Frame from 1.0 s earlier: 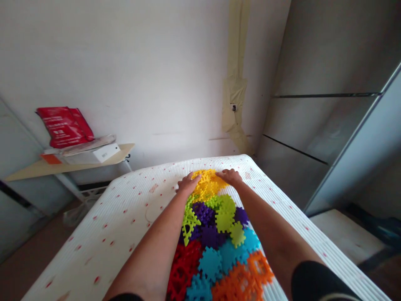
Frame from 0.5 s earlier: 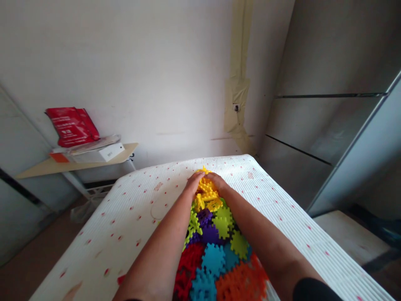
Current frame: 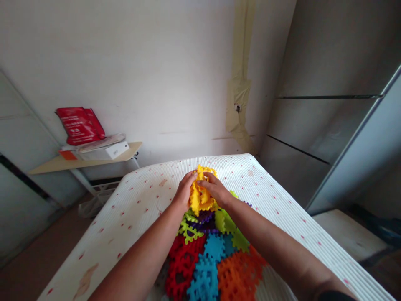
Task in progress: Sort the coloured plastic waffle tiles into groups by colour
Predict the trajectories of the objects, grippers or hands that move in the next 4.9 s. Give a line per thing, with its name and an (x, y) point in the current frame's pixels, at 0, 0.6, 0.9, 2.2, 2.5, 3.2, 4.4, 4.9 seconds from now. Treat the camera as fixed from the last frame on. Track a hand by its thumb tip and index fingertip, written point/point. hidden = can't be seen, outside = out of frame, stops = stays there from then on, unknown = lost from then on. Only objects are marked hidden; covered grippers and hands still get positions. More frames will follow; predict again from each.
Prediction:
pile of coloured waffle tiles: (210, 247) (208, 255) (209, 245) (203, 247) (200, 252) (196, 261) (194, 266) (194, 266)
bunch of yellow tiles: (203, 191) (200, 240) (201, 243) hidden hidden hidden hidden hidden
bunch of lime green tiles: hidden hidden hidden hidden hidden (188, 193) (189, 183) (184, 184)
left hand: (198, 173)/(200, 171) (171, 214)/(183, 214) (182, 204)/(178, 202) (197, 203)/(200, 192) (177, 206)/(182, 196) unknown
right hand: (197, 182)/(200, 175) (211, 213)/(208, 201) (242, 193)/(245, 194) (200, 209)/(204, 190) (192, 227)/(192, 198) (193, 228)/(189, 215) (187, 188)/(193, 183) (185, 186)/(187, 182)

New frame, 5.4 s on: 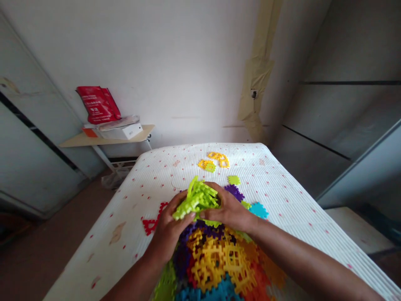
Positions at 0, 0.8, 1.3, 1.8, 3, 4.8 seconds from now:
bunch of lime green tiles: (197, 199) (207, 244) (208, 235) (208, 231) hidden hidden
left hand: (193, 211)/(189, 193) (202, 294)/(201, 250) (154, 261)/(147, 242) (177, 246)/(171, 225) (196, 219)/(192, 202) (202, 265)/(202, 232)
right hand: (201, 216)/(199, 189) (230, 285)/(220, 240) (279, 218)/(275, 215) (253, 212)/(246, 209) (211, 202)/(210, 188) (222, 276)/(215, 216)

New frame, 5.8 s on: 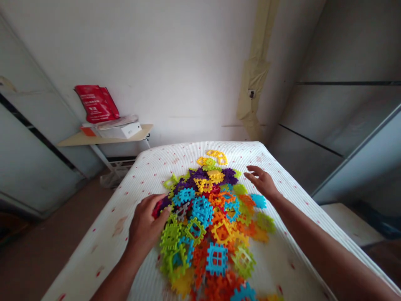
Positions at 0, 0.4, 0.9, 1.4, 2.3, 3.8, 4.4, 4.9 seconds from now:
pile of coloured waffle tiles: (210, 230) (207, 225) (207, 224) (207, 221) (202, 234) (200, 231) (194, 219) (198, 222)
left hand: (168, 208)/(166, 197) (179, 189)/(176, 181) (196, 179)/(191, 170) (195, 171)/(195, 164) (182, 216)/(187, 207) (207, 283)/(213, 273) (184, 254)/(191, 240) (125, 217)/(125, 209)
right hand: (245, 174)/(246, 169) (225, 170)/(227, 167) (206, 171)/(207, 167) (201, 164)/(201, 160) (213, 224)/(206, 205) (227, 298)/(212, 255) (219, 250)/(209, 217) (265, 212)/(263, 195)

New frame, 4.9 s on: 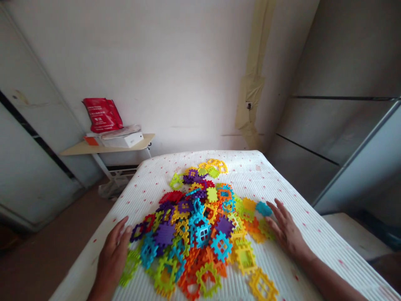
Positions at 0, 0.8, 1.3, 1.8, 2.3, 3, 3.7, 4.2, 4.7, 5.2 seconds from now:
pile of coloured waffle tiles: (199, 232) (196, 227) (198, 221) (201, 224) (200, 225) (194, 226) (196, 240) (194, 229) stops
left hand: (128, 226)/(127, 218) (150, 207)/(154, 205) (170, 174)/(169, 169) (190, 172)/(189, 166) (186, 170)/(189, 169) (163, 195)/(166, 189) (162, 203)/(164, 203) (154, 214)/(160, 209) stops
right hand: (266, 221)/(264, 204) (225, 186)/(223, 177) (216, 161)/(220, 157) (192, 173)/(193, 168) (190, 181)/(187, 173) (210, 222)/(202, 206) (226, 217)/(223, 203) (234, 209)/(230, 203) (208, 198)/(213, 194) (206, 194)/(213, 195)

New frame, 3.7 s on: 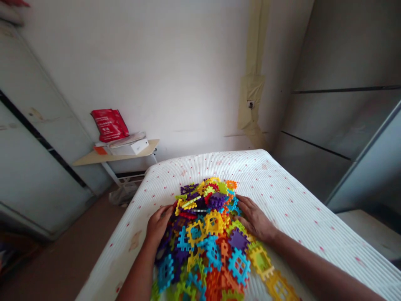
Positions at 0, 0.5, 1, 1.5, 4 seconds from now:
pile of coloured waffle tiles: (207, 242) (205, 231) stops
solid purple tile: (217, 201) (217, 201) (217, 200) (216, 199) (259, 164)
left hand: (172, 207)/(174, 207) (165, 218)/(171, 213) (165, 218)/(169, 215) (166, 219)/(170, 215) (163, 220)/(163, 217)
right hand: (236, 218)/(232, 205) (244, 210)/(239, 205) (216, 201)/(221, 196) (214, 196)/(222, 197) (257, 168)/(262, 165)

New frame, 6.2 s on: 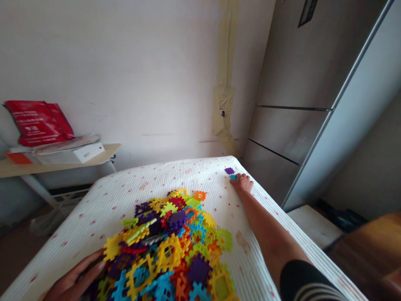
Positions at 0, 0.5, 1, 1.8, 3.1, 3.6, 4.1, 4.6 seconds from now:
solid lime green tile: (193, 202) (193, 202) (193, 202) (192, 202) (231, 185) (236, 191) (240, 185) (239, 185)
right hand: (233, 180)/(236, 177) (236, 183)/(237, 179) (205, 201)/(203, 200) (196, 206)/(192, 202) (233, 185)/(232, 187) (237, 197)/(237, 190) (239, 189)/(242, 185) (238, 188)/(241, 184)

